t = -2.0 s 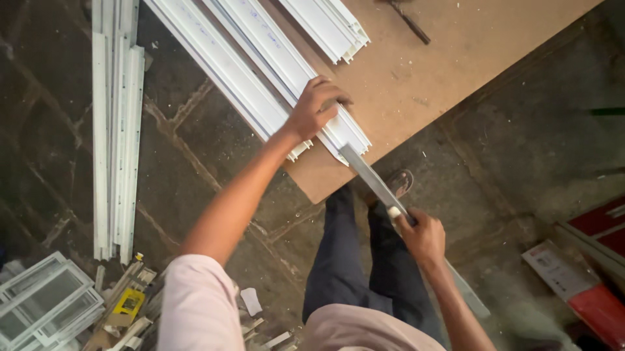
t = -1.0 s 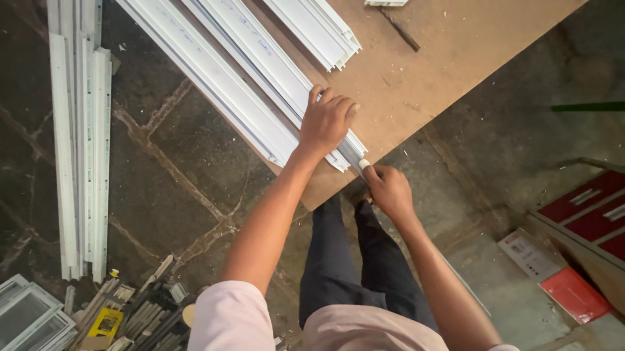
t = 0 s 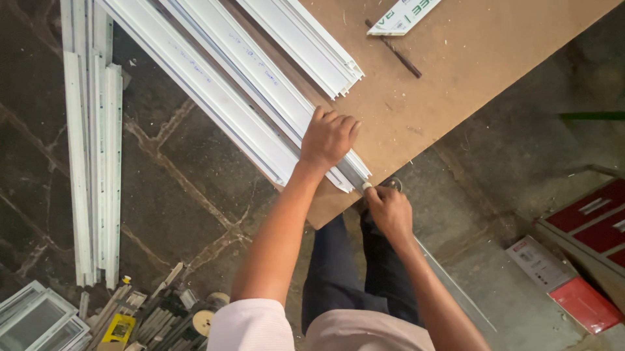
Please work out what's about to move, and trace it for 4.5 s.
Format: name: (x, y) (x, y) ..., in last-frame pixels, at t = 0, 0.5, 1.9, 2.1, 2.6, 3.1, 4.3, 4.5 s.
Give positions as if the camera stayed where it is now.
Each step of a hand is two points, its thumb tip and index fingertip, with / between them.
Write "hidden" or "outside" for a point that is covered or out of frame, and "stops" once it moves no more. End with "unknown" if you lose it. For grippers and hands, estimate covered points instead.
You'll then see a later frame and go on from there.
white PVC window profile: (249, 70) (251, 72) (267, 86) (269, 85) (269, 91) (270, 89) (257, 73) (251, 74)
grey steel channel bar: (408, 234) (412, 239) (419, 247) (417, 251) (409, 237) (410, 236) (423, 90) (404, 75)
left hand: (363, 120)/(354, 125) (363, 122)/(355, 125) (373, 140)/(363, 150) (374, 139)/(365, 148) (375, 140)/(365, 147) (374, 140)/(364, 149) (378, 126)/(370, 137) (336, 113)/(320, 101)
right hand: (367, 183)/(368, 192) (381, 196)/(381, 205) (385, 203)/(388, 210) (383, 201)/(388, 210) (375, 194)/(378, 196) (376, 195)/(377, 199) (371, 50)/(378, 46) (351, 75)/(362, 40)

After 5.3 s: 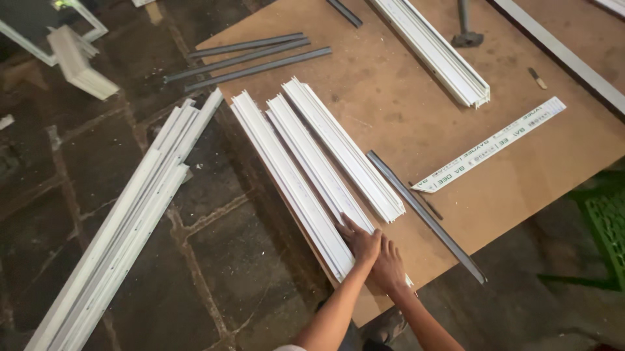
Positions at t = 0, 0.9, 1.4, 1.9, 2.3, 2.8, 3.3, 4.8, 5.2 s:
white PVC window profile: (327, 180) (361, 213) (341, 182) (347, 198) (346, 204) (337, 193) (344, 201) (335, 199) (330, 196)
grey steel channel bar: (259, 68) (259, 68) (259, 68) (259, 68) (252, 68) (265, 124) outside outside outside
left hand: (381, 223)/(335, 207) (367, 211)/(340, 217) (282, 160)/(289, 160) (209, 88)/(204, 70) (215, 85)/(210, 76) (215, 149)/(202, 147) (381, 310)/(381, 276) (376, 314)/(395, 282) (376, 316)/(389, 286)
right hand: (360, 259)/(371, 229) (408, 315)/(427, 262) (385, 281)/(402, 232) (375, 266)/(397, 227) (379, 266)/(403, 233) (373, 270)/(398, 243) outside outside outside

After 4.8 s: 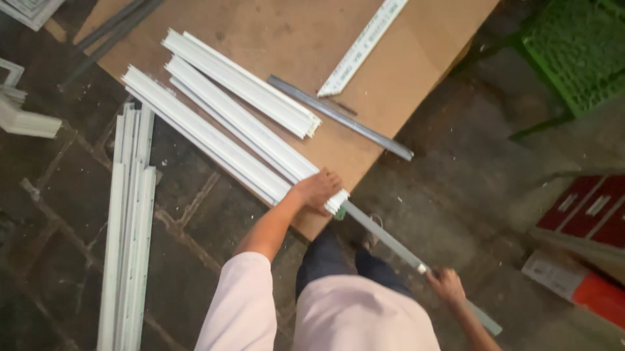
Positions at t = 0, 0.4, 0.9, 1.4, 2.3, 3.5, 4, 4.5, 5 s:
white PVC window profile: (252, 132) (247, 131) (247, 133) (261, 140) (257, 140) (250, 139) (252, 135) (254, 141) (260, 141)
grey steel channel bar: (341, 117) (341, 117) (341, 117) (341, 117) (341, 117) (341, 117) (341, 117) (341, 117) (330, 127)
grey steel channel bar: (420, 266) (426, 285) (412, 272) (414, 269) (421, 277) (359, 223) (350, 231) (354, 222) (357, 218)
left hand: (331, 220)/(340, 187) (331, 222)/(336, 192) (329, 221)/(335, 191) (343, 230)/(344, 202) (342, 235)/(340, 206) (341, 237)/(336, 209) (341, 236)/(338, 208) (342, 236)/(343, 209) (316, 216)/(337, 188)
right hand: (412, 260)/(420, 258) (423, 283)/(430, 284) (412, 271)/(417, 268) (387, 253)/(389, 254) (380, 259)/(391, 262) (399, 250)/(402, 231) (457, 253)/(427, 235) (382, 188)/(375, 179) (376, 176)/(379, 161)

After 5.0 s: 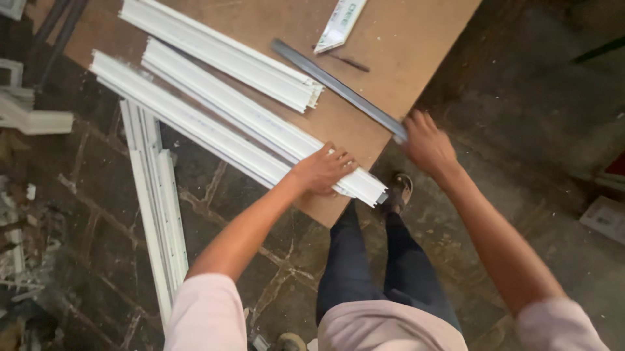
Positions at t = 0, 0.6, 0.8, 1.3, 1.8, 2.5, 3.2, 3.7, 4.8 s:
white PVC window profile: (259, 119) (268, 127) (274, 131) (272, 132) (287, 136) (273, 128) (263, 122) (256, 122) (242, 118)
grey steel channel bar: (340, 90) (426, 217) (406, 235) (346, 224) (479, 276) (428, 267) (441, 260) (448, 244) (433, 229)
left hand: (335, 196)/(356, 163) (342, 191)/(349, 158) (342, 189)/(354, 155) (341, 182)/(350, 148) (333, 194)/(336, 147) (318, 149)/(299, 146) (323, 148)/(316, 149) (326, 150)/(321, 151) (354, 146)/(344, 146)
right hand: (402, 143)/(405, 123) (390, 259)/(372, 266) (363, 266)/(345, 267) (334, 254)/(324, 267) (490, 263)/(483, 266) (408, 255)/(405, 244) (414, 250)/(416, 238) (414, 230)/(417, 224) (384, 201)/(395, 211)

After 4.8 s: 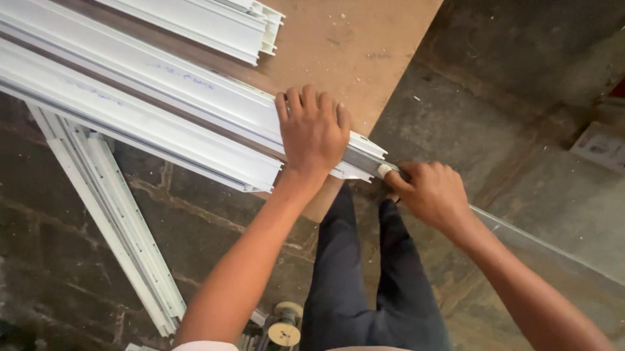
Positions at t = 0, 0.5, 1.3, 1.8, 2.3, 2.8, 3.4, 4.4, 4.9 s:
white PVC window profile: (166, 83) (167, 84) (164, 81) (167, 81) (166, 82) (160, 76) (163, 74) (143, 47) (53, 24)
grey steel channel bar: (459, 207) (491, 226) (485, 221) (466, 207) (467, 204) (466, 197) (493, 209) (456, 112) (414, 136)
left hand: (341, 105)/(327, 107) (346, 106)/(334, 113) (341, 110)/(336, 113) (344, 112)/(338, 120) (345, 113)/(339, 120) (349, 111)/(345, 111) (361, 99)/(351, 101) (317, 113)/(333, 91) (255, 121)/(266, 72)
right hand: (386, 173)/(400, 182) (426, 185)/(426, 186) (411, 182)/(418, 184) (386, 169)/(394, 177) (390, 170)/(395, 177) (392, 165)/(396, 171) (399, 156)/(412, 168) (379, 29)/(394, 46) (342, 78)/(362, 97)

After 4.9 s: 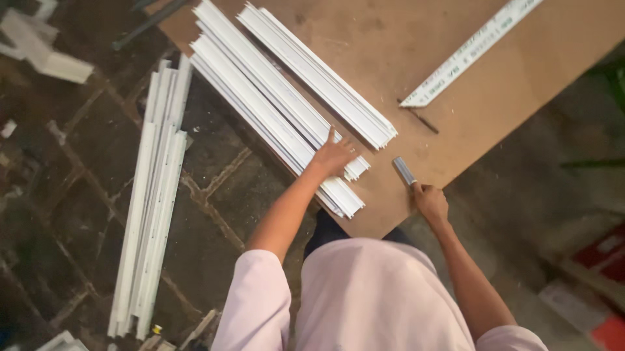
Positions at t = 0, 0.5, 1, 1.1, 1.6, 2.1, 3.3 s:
grey steel channel bar: (439, 222) (428, 250) (441, 225) (445, 219) (440, 168) (434, 156) (403, 133)
left hand: (342, 176)/(361, 152) (326, 146)/(325, 118) (313, 108)/(296, 90) (287, 103)/(248, 105) (264, 111)/(244, 117) (303, 85)/(254, 92) (299, 102)/(263, 106)
right hand: (409, 174)/(413, 189) (410, 201)/(409, 220) (428, 177)/(423, 202) (433, 171)/(430, 195) (415, 121)/(423, 136) (408, 105)/(417, 115) outside

